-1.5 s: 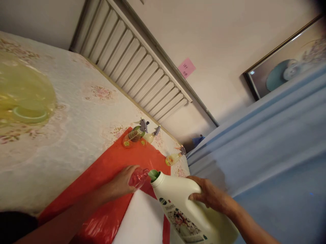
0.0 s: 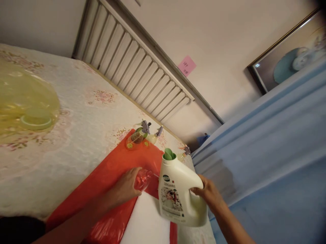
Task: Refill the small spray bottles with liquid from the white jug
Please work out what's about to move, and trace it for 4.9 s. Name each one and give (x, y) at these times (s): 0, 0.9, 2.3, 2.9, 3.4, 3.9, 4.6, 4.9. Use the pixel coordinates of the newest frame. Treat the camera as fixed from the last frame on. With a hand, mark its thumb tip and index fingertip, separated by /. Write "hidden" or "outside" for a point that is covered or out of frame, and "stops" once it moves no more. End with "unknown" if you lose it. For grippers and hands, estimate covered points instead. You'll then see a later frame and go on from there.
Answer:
white detergent jug with green spout: (178, 192) (146, 152) (131, 156) stops
pink translucent spray bottle: (143, 180) (149, 196) (131, 195) (132, 196) (131, 196) (134, 197) (138, 199) (140, 199)
grey and green spray head with tube: hidden (162, 182) (164, 183) (179, 195) (175, 198) (176, 201) (180, 203) (191, 194)
left hand: (140, 187)/(142, 169) (143, 212)/(151, 187) (130, 205)/(130, 179) (131, 207)/(130, 179) (127, 209)/(128, 180) unknown
right hand: (192, 188)/(193, 186) (161, 156)/(160, 149) (164, 180)/(164, 179) (174, 195)/(169, 192) (172, 199)/(167, 196) (173, 201)/(168, 198) (176, 200)/(171, 197) (184, 191)/(180, 186)

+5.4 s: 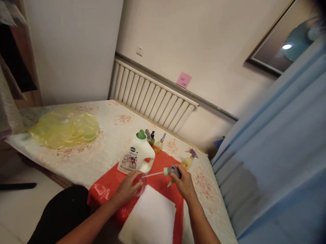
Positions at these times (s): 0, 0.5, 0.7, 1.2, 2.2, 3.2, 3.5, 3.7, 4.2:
grey and green spray head with tube: (172, 171) (151, 169) (147, 172) stops
right hand: (171, 173)/(170, 171) (153, 172)/(151, 170) (148, 175)/(147, 173) stops

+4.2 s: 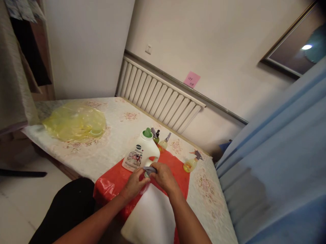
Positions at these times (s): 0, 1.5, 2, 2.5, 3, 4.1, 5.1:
right hand: (152, 173)/(150, 173) (153, 173)/(151, 174) (153, 174)/(151, 174) (152, 174)/(150, 173) (152, 175)/(150, 172) (155, 170)/(152, 162) (148, 177)/(146, 173)

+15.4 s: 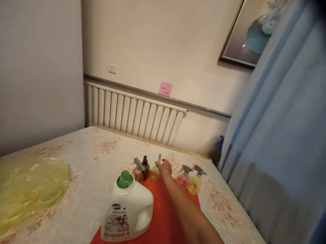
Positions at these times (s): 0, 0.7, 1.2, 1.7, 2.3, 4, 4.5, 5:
pale yellow spray bottle with grey trigger: (156, 171) (162, 176) (172, 224) outside outside outside outside outside
right hand: (159, 161)/(162, 159) (168, 165)/(170, 163) (190, 208)/(185, 208) outside outside outside outside outside

